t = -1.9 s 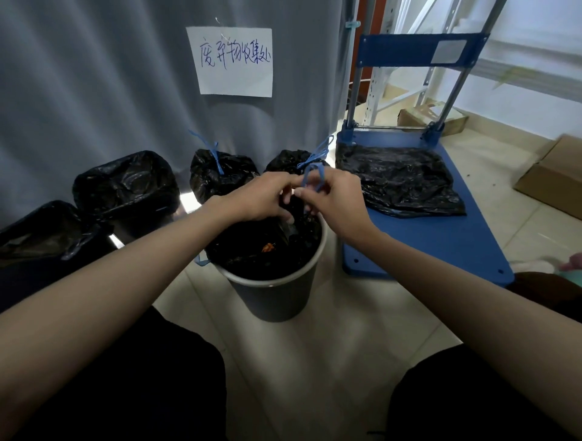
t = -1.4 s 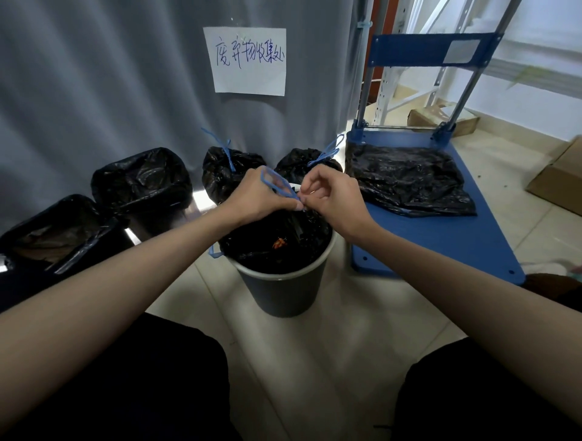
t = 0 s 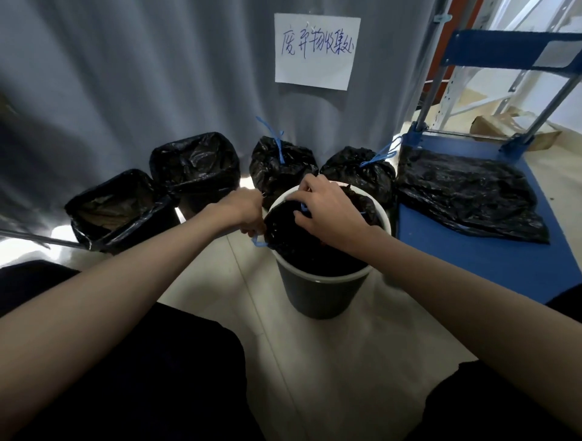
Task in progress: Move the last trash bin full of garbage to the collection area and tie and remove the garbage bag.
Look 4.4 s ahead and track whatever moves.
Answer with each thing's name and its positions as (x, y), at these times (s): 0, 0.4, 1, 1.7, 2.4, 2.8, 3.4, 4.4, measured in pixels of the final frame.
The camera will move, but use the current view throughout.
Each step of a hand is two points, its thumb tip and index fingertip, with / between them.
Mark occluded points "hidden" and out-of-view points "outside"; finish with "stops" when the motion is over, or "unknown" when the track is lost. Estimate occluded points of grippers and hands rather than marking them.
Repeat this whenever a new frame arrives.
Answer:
filled black garbage bag with blue drawstring: (318, 239) (323, 240) (322, 239) (329, 236) (328, 240) (327, 242) (326, 244) (331, 240)
left hand: (264, 232)/(253, 232) (283, 191)/(277, 193) (312, 216)/(311, 208) (301, 211)/(303, 210) (325, 223)/(307, 212) (309, 219)/(304, 217) (303, 221)/(299, 217) (324, 219)/(320, 218)
right hand: (296, 211)/(290, 196) (283, 202)/(280, 199) (325, 197)/(323, 194) (355, 183)/(349, 183) (326, 211)/(329, 173) (318, 208)/(322, 197) (319, 202)/(325, 205) (347, 147)/(345, 171)

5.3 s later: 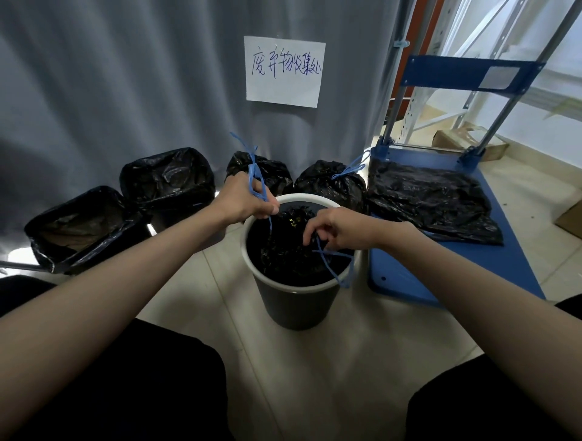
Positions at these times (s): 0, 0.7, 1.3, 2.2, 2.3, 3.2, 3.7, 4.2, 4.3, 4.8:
left hand: (276, 211)/(275, 207) (280, 213)/(280, 206) (294, 202)/(294, 196) (301, 208)/(298, 199) (302, 207)/(297, 200) (296, 206)/(299, 209) (279, 201)/(287, 208) (275, 196)/(281, 202) (270, 197)/(274, 202) (261, 206)/(257, 207)
right hand: (329, 246)/(307, 243) (297, 220)/(297, 223) (298, 205)/(296, 203) (294, 198)/(297, 205) (294, 197)/(297, 207) (294, 186)/(304, 193) (290, 208)/(294, 211) (315, 204)/(310, 214) (323, 210)/(323, 224) (342, 227)/(348, 239)

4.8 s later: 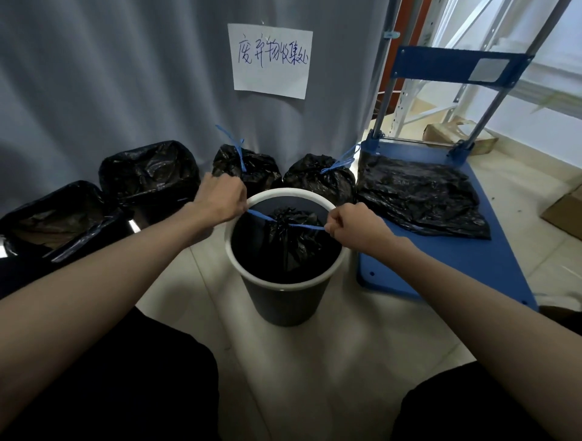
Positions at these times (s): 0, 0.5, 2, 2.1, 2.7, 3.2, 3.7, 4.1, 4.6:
left hand: (246, 201)/(242, 203) (267, 211)/(268, 213) (280, 197)/(275, 192) (282, 198)/(275, 192) (285, 215)/(279, 212) (285, 216)/(285, 211) (286, 211)/(285, 214) (295, 210)/(295, 214) (270, 207)/(275, 215)
right hand: (329, 222)/(335, 235) (301, 226)/(300, 222) (275, 207)/(276, 208) (280, 205)/(277, 207) (290, 198)/(290, 204) (294, 198)/(293, 203) (292, 199)/(291, 205) (293, 206)/(291, 207) (280, 215)/(282, 211)

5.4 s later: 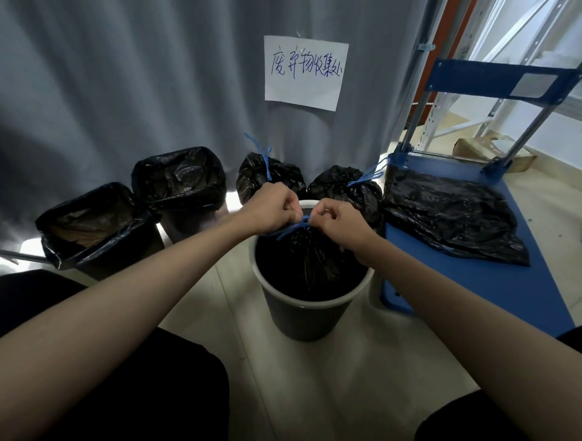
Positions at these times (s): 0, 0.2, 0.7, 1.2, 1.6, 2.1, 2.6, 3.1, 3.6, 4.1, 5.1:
filled black garbage bag with blue drawstring: (311, 262) (312, 263) (312, 263) (310, 265) (310, 266) (313, 266) (311, 265) (313, 268) (312, 264) (308, 216) (318, 147)
left hand: (296, 217)/(300, 218) (288, 215)/(295, 221) (302, 226)/(298, 225) (300, 211)/(294, 214) (306, 208)/(298, 210) (316, 224)/(287, 229) (297, 232)/(296, 235) (314, 246)/(307, 221) (307, 227)/(314, 217) (308, 134)/(320, 130) (321, 86)/(330, 76)
right hand: (315, 219)/(311, 224) (321, 223)/(314, 228) (315, 222)/(319, 225) (318, 237)/(320, 243) (316, 239)/(322, 243) (311, 248)/(318, 223) (323, 230)/(328, 228) (322, 234)/(326, 227) (322, 237)/(318, 222) (338, 155)/(334, 136) (339, 103)/(335, 90)

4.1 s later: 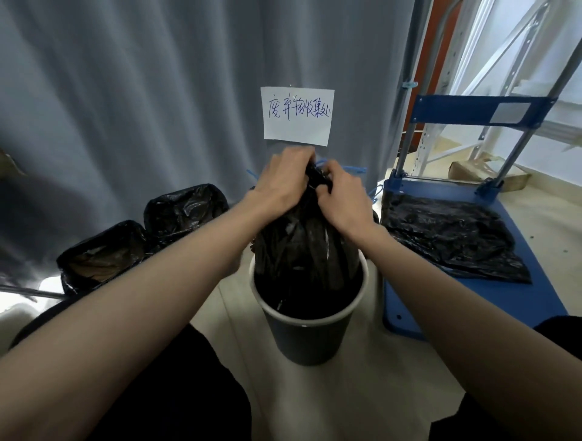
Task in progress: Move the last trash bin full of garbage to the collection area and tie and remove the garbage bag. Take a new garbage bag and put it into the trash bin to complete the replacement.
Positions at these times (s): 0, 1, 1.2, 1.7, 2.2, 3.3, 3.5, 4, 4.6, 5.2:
filled black garbage bag with blue drawstring: (307, 244) (313, 166) (309, 183) (304, 187) (305, 189) (320, 196) stops
new empty black garbage bag: (453, 236) (453, 236) (453, 236) (453, 236) (453, 236) (453, 236) (453, 236) (448, 241) (450, 247) (382, 221)
left hand: (297, 171)/(308, 167) (311, 127)/(319, 118) (311, 168)/(316, 162) (316, 194)/(325, 182) (307, 210)/(311, 191) (374, 198)/(374, 187) (412, 218)/(410, 208) (413, 263)/(419, 253) (441, 184)/(444, 187) (359, 148)/(359, 150)
right hand: (325, 187)/(321, 171) (329, 140)/(325, 129) (329, 176)/(325, 172) (331, 186)/(331, 181) (313, 213)/(316, 197) (393, 206)/(394, 194) (429, 225)/(432, 214) (447, 273)/(450, 264) (460, 237)/(479, 221) (368, 200)/(388, 177)

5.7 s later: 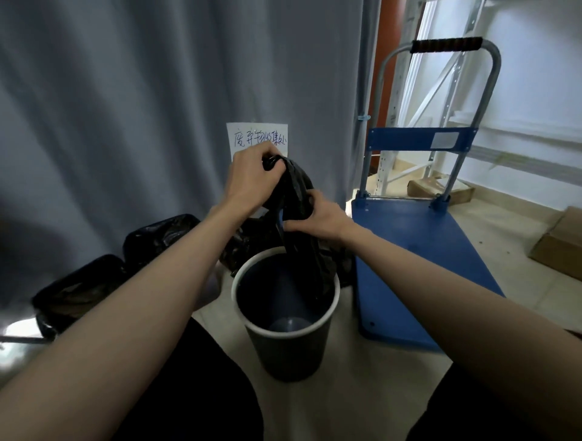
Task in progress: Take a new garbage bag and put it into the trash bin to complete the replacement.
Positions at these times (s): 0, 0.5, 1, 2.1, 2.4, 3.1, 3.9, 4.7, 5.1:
new empty black garbage bag: (302, 229) (290, 267) (312, 302) (300, 302) (297, 304) (294, 317) (293, 335) (297, 313) (304, 318)
left hand: (278, 162)/(280, 165) (262, 207)/(257, 206) (280, 294)/(282, 287) (265, 270)/(271, 270) (263, 268)/(267, 267) (261, 295)/(263, 291) (267, 305)/(268, 301) (254, 266)/(262, 266) (263, 284)/(264, 283)
right hand: (280, 224)/(303, 196) (276, 234)/(278, 234) (291, 290)/(301, 288) (306, 278)/(300, 263) (334, 276)/(324, 254) (304, 302)/(302, 287) (310, 279)/(310, 278) (292, 261)/(289, 262) (283, 286)/(284, 287)

